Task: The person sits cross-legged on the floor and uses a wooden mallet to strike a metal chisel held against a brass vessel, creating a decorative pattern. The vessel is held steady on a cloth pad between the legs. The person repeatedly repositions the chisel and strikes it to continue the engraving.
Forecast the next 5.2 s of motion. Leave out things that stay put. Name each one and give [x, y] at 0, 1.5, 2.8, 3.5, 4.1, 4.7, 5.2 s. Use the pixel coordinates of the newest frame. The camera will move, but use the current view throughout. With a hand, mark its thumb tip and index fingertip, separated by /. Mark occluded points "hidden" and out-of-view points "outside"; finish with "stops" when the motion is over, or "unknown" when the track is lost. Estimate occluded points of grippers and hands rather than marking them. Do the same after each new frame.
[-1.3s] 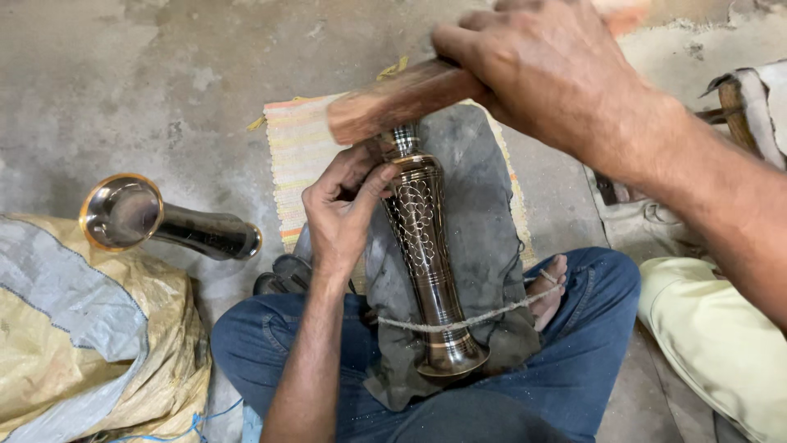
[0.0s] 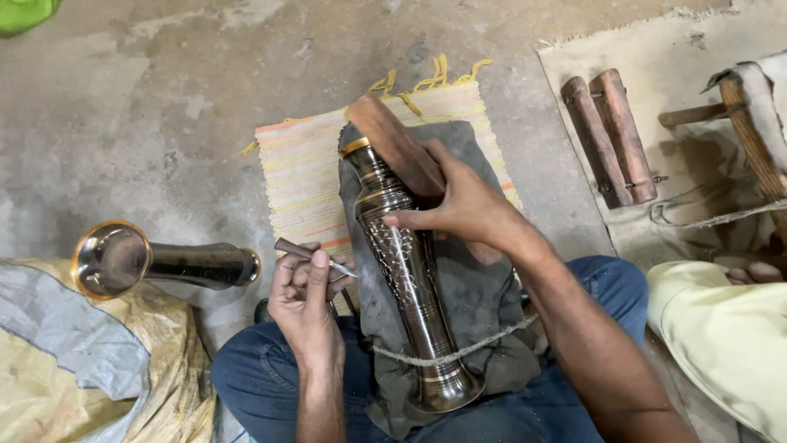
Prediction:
wooden mallet stick: [424, 178] [436, 178] [522, 188] [574, 186] [540, 152] [528, 132] [546, 199]
small metal chisel: [315, 257] [354, 297] [468, 181] [497, 208] [460, 176] [449, 193] [497, 203]
dark engraved brass vase: [408, 277] [437, 286] [512, 325] stops
left hand: [320, 253]/[318, 245] [354, 294]/[357, 290] [473, 198]/[460, 163] [494, 227]/[498, 195] [464, 202]/[453, 176] [463, 206]/[446, 176] [495, 223]/[500, 188]
right hand: [386, 225]/[413, 151] [405, 217]/[427, 146] [505, 210]/[525, 182] [553, 205]/[576, 192] [544, 167]/[554, 141] [539, 149]/[548, 122] [534, 211]/[555, 196]

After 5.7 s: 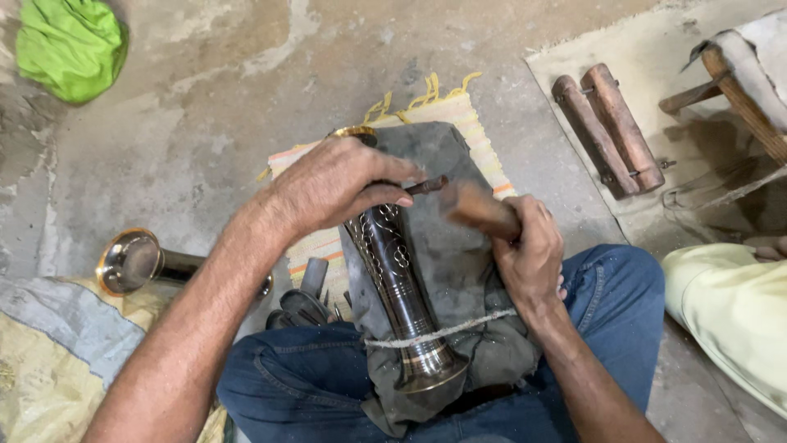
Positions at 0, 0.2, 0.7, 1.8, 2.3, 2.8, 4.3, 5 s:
wooden mallet stick: [492, 215] [491, 213] [492, 137] [407, 75] [485, 167] [493, 150] [457, 108] [517, 137]
small metal chisel: [416, 190] [414, 191] [390, 158] [359, 164] [400, 176] [402, 166] [370, 166] [397, 170]
left hand: [411, 205]/[421, 179] [409, 205]/[420, 178] [388, 184]/[385, 148] [371, 176]/[357, 146] [401, 191]/[406, 155] [400, 196]/[402, 158] [379, 178]/[370, 150] [396, 201]/[396, 162]
right hand: [500, 216]/[511, 206] [494, 219]/[505, 205] [492, 168]/[503, 146] [415, 87]/[411, 52] [495, 181]/[508, 161] [500, 177]/[515, 165] [477, 121]/[481, 94] [493, 166]/[526, 157]

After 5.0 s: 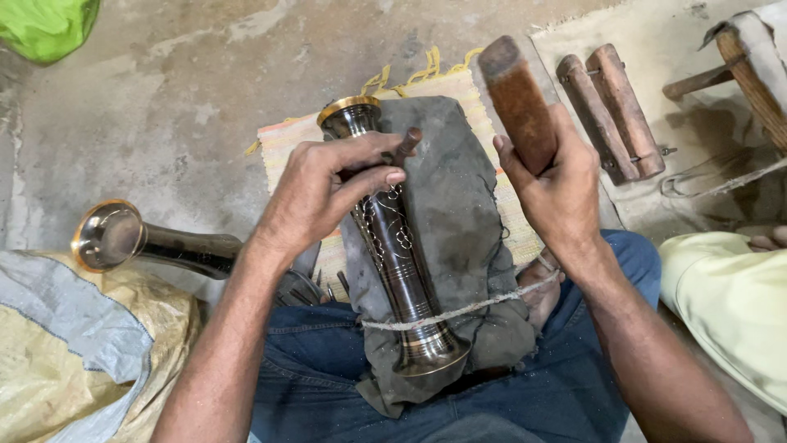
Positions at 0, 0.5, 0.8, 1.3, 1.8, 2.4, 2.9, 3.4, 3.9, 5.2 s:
wooden mallet stick: [526, 121] [480, 120] [426, 61] [404, 73] [448, 70] [494, 123] [435, 79] [413, 74] [378, 81] [505, 118]
small metal chisel: [403, 150] [386, 147] [338, 162] [333, 172] [357, 153] [402, 152] [362, 158] [348, 165] [337, 178] [411, 146]
left hand: [402, 183]/[402, 142] [388, 167]/[379, 131] [360, 162]/[344, 134] [350, 172]/[331, 164] [372, 164]/[356, 140] [403, 187]/[400, 147] [371, 170]/[357, 138] [363, 170]/[346, 150] [352, 183]/[331, 174] [413, 175]/[406, 141]
right hand: [500, 150]/[534, 142] [497, 124]/[507, 99] [452, 80]/[442, 57] [411, 60]/[401, 48] [465, 97]/[463, 64] [501, 144]/[513, 118] [443, 88]/[437, 55] [427, 79]/[412, 59] [405, 85]/[379, 62] [506, 159]/[528, 141]

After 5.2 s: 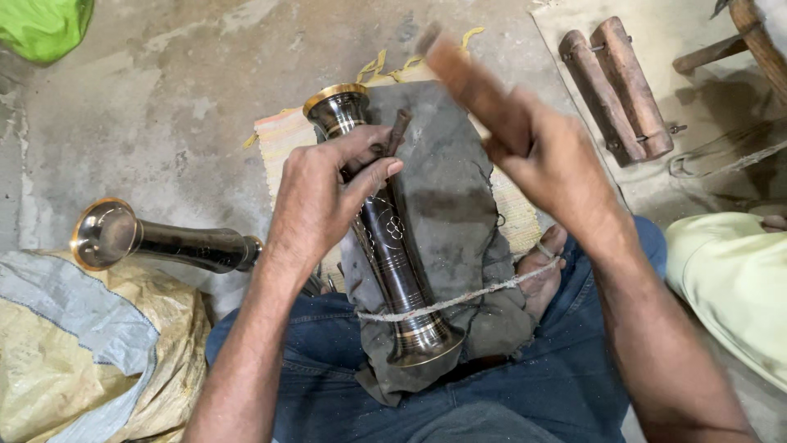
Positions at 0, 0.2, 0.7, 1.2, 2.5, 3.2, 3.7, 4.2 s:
wooden mallet stick: [492, 105] [506, 109] [480, 125] [403, 70] [380, 111] [368, 49] [453, 109] [509, 175]
small metal chisel: [393, 139] [400, 145] [393, 149] [339, 170] [323, 178] [325, 168] [349, 176] [387, 204]
left hand: [396, 170]/[388, 135] [396, 180]/[389, 139] [398, 174]/[385, 137] [357, 181]/[333, 162] [336, 186]/[323, 171] [341, 178]/[328, 158] [363, 188]/[361, 151] [382, 225]/[390, 190]
right hand: [494, 148]/[516, 128] [495, 152]/[517, 135] [490, 141]/[507, 118] [431, 83]/[416, 56] [374, 147]/[386, 99] [378, 57]/[378, 38] [462, 117]/[459, 84] [507, 181]/[506, 163]

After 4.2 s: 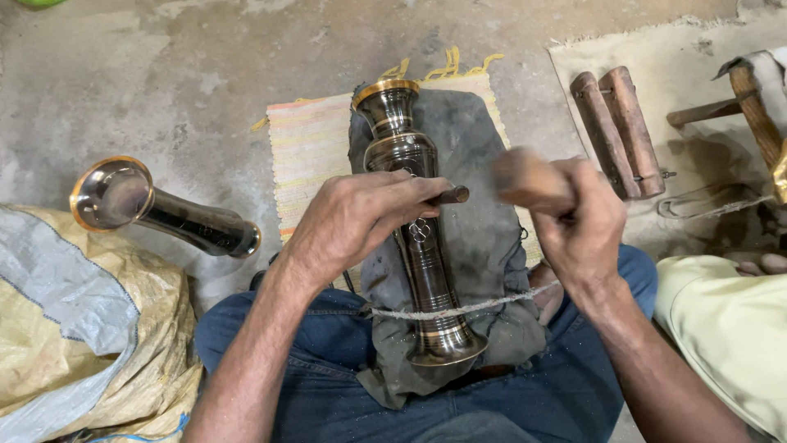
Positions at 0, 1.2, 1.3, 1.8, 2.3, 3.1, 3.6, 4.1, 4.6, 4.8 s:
wooden mallet stick: [547, 191] [420, 74] [400, 75] [402, 91] [482, 72] [547, 187] [559, 202] [493, 98] [450, 82] [444, 99]
small metal chisel: [440, 198] [369, 174] [363, 180] [374, 175] [394, 169] [457, 186] [460, 212] [391, 174] [375, 183] [369, 193]
left hand: [432, 218]/[446, 185] [384, 181]/[368, 162] [380, 183]/[364, 170] [385, 179]/[368, 166] [405, 175]/[386, 148] [448, 209]/[459, 173] [441, 229]/[455, 197] [402, 186]/[391, 165] [394, 189]/[378, 177] [389, 196]/[367, 195]
right hand: [542, 196]/[549, 179] [416, 71]/[400, 54] [408, 79]/[386, 62] [413, 88]/[400, 75] [479, 77]/[471, 52] [545, 187]/[562, 174] [546, 204]/[551, 189] [487, 110]/[488, 86] [446, 82]/[430, 65] [451, 90]/[422, 75]

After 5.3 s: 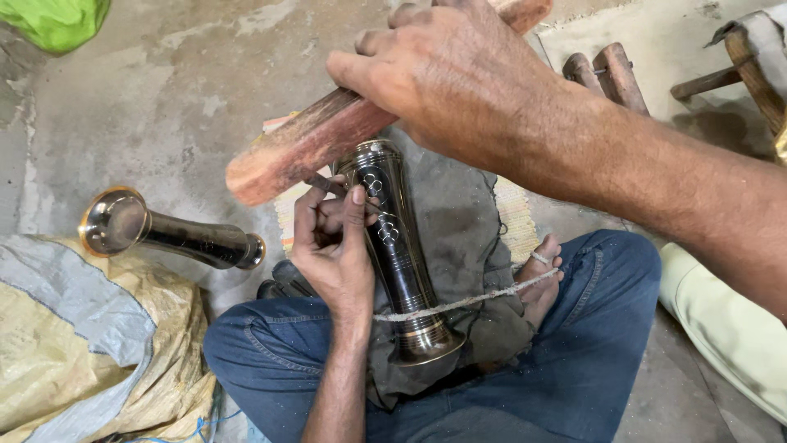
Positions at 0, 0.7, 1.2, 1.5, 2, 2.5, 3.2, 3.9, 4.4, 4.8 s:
wooden mallet stick: [387, 101] [441, 103] [497, 169] [491, 97] [425, 102] [419, 100] [389, 103] [491, 100] [509, 168] [460, 88]
small metal chisel: [342, 192] [369, 175] [419, 174] [383, 175] [358, 204] [343, 215] [352, 201] [378, 189] [415, 187] [374, 183]
dark engraved brass vase: [390, 230] [390, 230] [390, 230] [390, 230] [390, 230] [390, 230] [404, 240] [398, 232] stops
left hand: [357, 196]/[338, 185] [382, 183]/[368, 157] [416, 200]/[417, 169] [391, 197]/[378, 163] [369, 204]/[344, 190] [355, 215]/[338, 223] [366, 203]/[351, 187] [389, 194]/[377, 166] [411, 215]/[411, 174] [383, 202]/[368, 171]
right hand: [391, 90]/[363, 76] [445, 108]/[436, 78] [502, 180]/[518, 161] [487, 129]/[496, 111] [436, 93]/[402, 69] [422, 104]/[403, 83] [374, 127]/[383, 79] [464, 105]/[461, 82] [526, 180]/[535, 163] [470, 118]/[471, 83]

